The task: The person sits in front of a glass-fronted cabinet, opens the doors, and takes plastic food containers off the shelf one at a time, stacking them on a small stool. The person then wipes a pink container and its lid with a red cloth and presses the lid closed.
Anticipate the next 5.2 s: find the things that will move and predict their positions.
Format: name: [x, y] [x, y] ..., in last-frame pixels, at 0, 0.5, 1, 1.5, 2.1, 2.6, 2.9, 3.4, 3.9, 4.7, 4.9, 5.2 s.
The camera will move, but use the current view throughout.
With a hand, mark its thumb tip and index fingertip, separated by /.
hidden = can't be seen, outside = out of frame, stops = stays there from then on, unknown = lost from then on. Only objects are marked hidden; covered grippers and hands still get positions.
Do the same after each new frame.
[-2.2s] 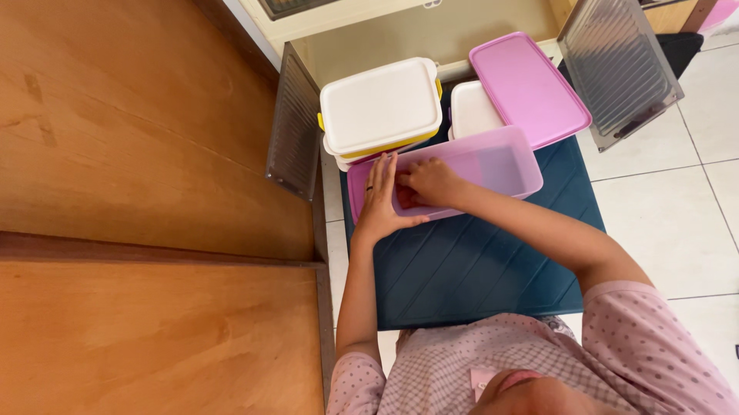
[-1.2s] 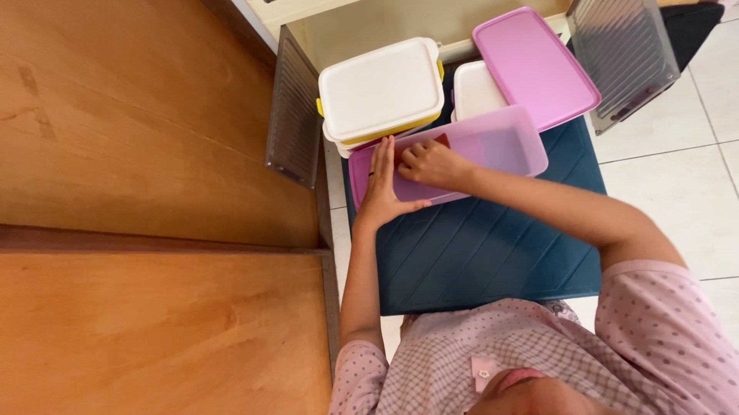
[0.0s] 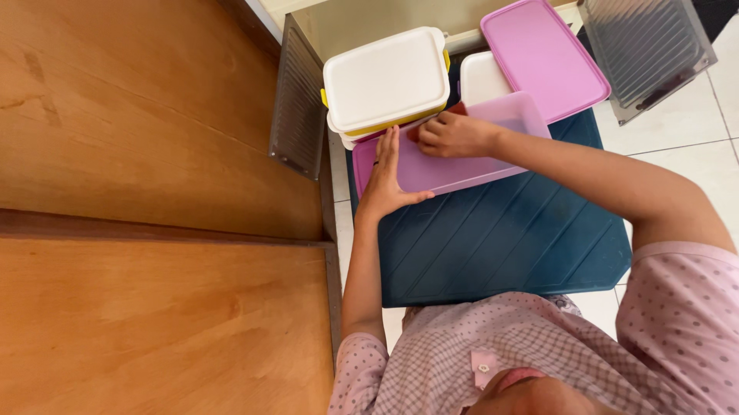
red cloth: [445, 119] [517, 101] [498, 159] [421, 184] [407, 164] [408, 172] [405, 134] [495, 123] [413, 173] [500, 159] [508, 165] [511, 170]
left hand: [434, 198]/[395, 127] [437, 197]/[396, 126] [438, 193]/[392, 125] [437, 196]/[388, 127] [438, 194]/[379, 124] [437, 192]/[375, 127] [436, 191]/[376, 127] [437, 194]/[382, 125] [438, 192]/[385, 126] [438, 193]/[397, 128] stops
right hand: [435, 141]/[424, 136] [503, 124]/[491, 118] [506, 163]/[495, 158] [434, 189]/[419, 185] [401, 158]/[403, 147] [404, 167]/[400, 160] [411, 148]/[409, 137] [502, 122]/[507, 118] [426, 176]/[418, 172] [520, 157]/[505, 155] [533, 166]/[510, 159] [531, 176]/[519, 161]

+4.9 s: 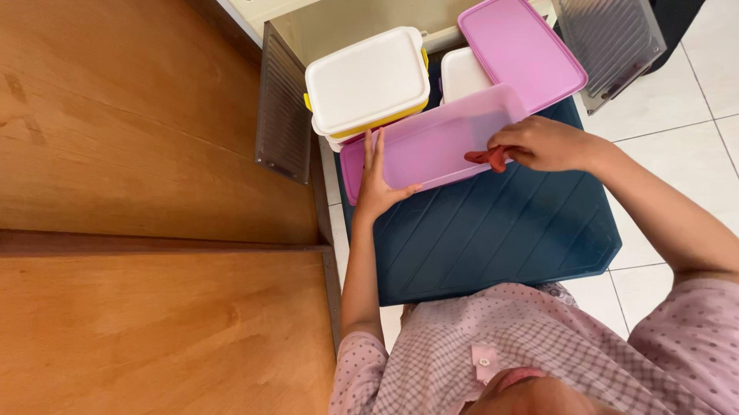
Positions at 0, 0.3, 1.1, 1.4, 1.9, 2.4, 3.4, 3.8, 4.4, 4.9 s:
translucent pink container: [450, 141] [450, 141] [446, 148] [450, 154] [445, 157] [443, 160] [446, 150] [446, 150] [447, 148] [452, 147]
red cloth: [490, 157] [493, 161] [492, 131] [489, 94] [465, 87] [469, 108] [403, 158] [413, 153] [450, 132] [486, 119]
left hand: [423, 190]/[380, 129] [422, 189]/[380, 130] [394, 193]/[382, 155] [403, 224]/[356, 145] [400, 194]/[364, 155] [403, 194]/[363, 155] [401, 195]/[362, 142] [407, 188]/[374, 138] [435, 181]/[410, 122] [434, 175]/[410, 123]
right hand: [514, 156]/[492, 151] [513, 165]/[500, 151] [510, 130]/[502, 121] [500, 100]/[496, 90] [482, 92]/[476, 83] [484, 121]/[469, 93] [409, 193]/[393, 157] [418, 182]/[409, 149] [437, 160]/[443, 128] [478, 146]/[486, 113]

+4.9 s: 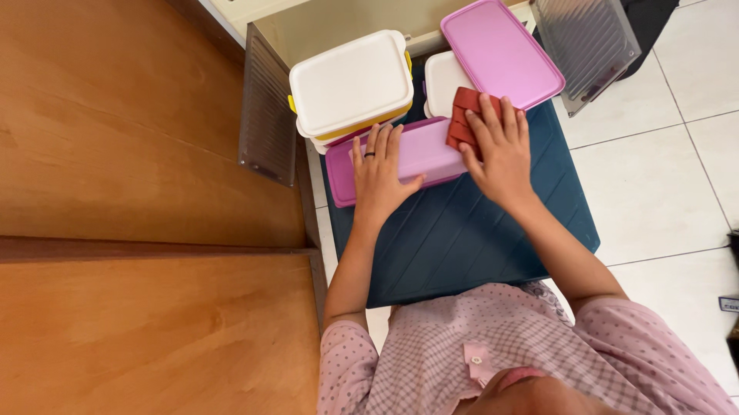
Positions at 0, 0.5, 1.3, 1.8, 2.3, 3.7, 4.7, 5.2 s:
translucent pink container: [439, 148] [439, 152] [430, 126] [382, 154] [390, 142] [428, 140] [432, 141] [436, 140]
red cloth: [471, 120] [487, 115] [445, 78] [375, 117] [409, 91] [386, 121] [441, 115] [402, 142]
left hand: [421, 176]/[397, 124] [466, 171]/[452, 107] [439, 156]/[390, 116] [397, 160]/[322, 115] [383, 165]/[355, 125] [393, 177]/[352, 137] [389, 185]/[353, 152] [389, 186]/[355, 152]
right hand: [463, 146]/[471, 114] [478, 143]/[489, 108] [448, 119]/[445, 65] [376, 155]/[365, 107] [413, 122]/[410, 77] [393, 153]/[386, 113] [437, 140]/[439, 106] [399, 168]/[398, 134]

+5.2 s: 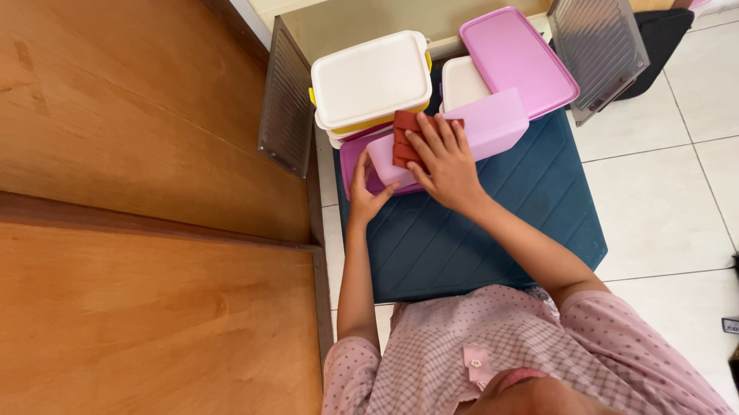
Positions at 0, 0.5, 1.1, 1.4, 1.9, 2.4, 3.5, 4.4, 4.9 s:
translucent pink container: [448, 139] [442, 143] [433, 137] [430, 134] [433, 121] [432, 131] stops
red cloth: [416, 138] [495, 93] [469, 101] [447, 113] [400, 154] [481, 95] [479, 100] [472, 92] [493, 76]
left hand: [398, 184]/[367, 148] [398, 182]/[357, 143] [395, 180]/[364, 142] [396, 183]/[356, 138] [403, 194]/[362, 139] [403, 201]/[363, 139] stops
right hand: [411, 164]/[412, 131] [489, 114]/[502, 83] [455, 129]/[461, 99] [433, 141]/[437, 110] [394, 184]/[389, 157] [464, 125]/[480, 91] [452, 127]/[471, 97] [447, 113]/[462, 78] [502, 77]/[491, 72]

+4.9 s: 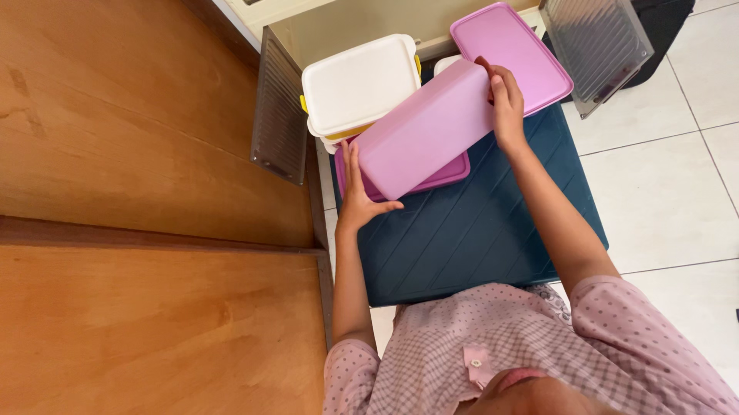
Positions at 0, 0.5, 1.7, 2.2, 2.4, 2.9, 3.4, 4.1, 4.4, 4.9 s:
translucent pink container: [424, 129] [426, 137] [432, 150] [429, 153] stops
red cloth: [486, 75] [489, 76] [513, 141] [518, 134] [526, 117] [541, 108] [536, 107] [545, 93] [561, 85] [555, 100]
light pink lid: [512, 58] [512, 58] [512, 58] [512, 58] [512, 58] [512, 58] [512, 55] [516, 51] [519, 44] [497, 55]
left hand: [399, 203]/[352, 145] [380, 185]/[349, 140] [382, 205]/[373, 193] [386, 201]/[380, 187] [396, 198]/[390, 172] [467, 94]/[469, 68] [463, 67]/[492, 48] [476, 61]/[501, 43] [486, 51]/[515, 28] [466, 65]/[500, 29]
right hand: [495, 76]/[484, 70] [489, 83]/[490, 76] [501, 149]/[515, 129] [513, 140]/[523, 123] [513, 122]/[527, 103] [511, 118]/[522, 88] [502, 127]/[503, 101] [510, 105]/[516, 90] [534, 95]/[536, 76] [525, 108]/[530, 99]

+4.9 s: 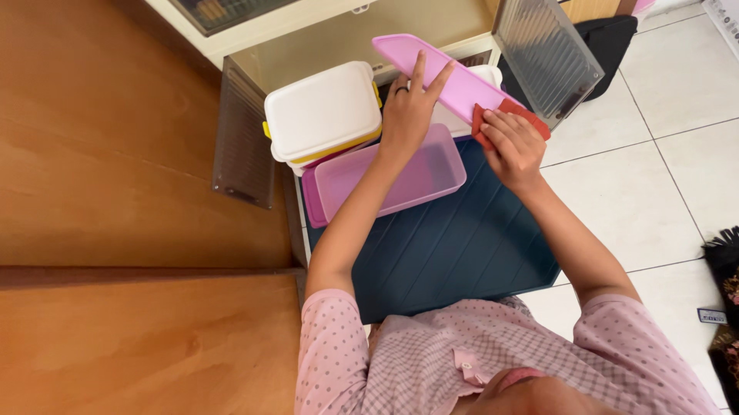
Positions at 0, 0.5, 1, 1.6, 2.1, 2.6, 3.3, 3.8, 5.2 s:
red cloth: [509, 124] [480, 168] [459, 192] [457, 177] [424, 175] [364, 180] [380, 165] [360, 186] [454, 189]
light pink lid: [453, 83] [403, 144] [386, 181] [384, 182] [386, 178] [390, 175] [391, 177] stops
left hand: [426, 93]/[453, 59] [312, 150]/[298, 125] [306, 186]/[310, 166] [315, 208]/[311, 187] stops
right hand: [483, 132]/[486, 125] [455, 190]/[458, 186] [443, 218]/[445, 217] [457, 206]/[443, 196] [417, 209]/[401, 193] [362, 209]/[342, 189] [365, 191]/[361, 164] [350, 216]/[334, 195] [450, 204]/[438, 189]

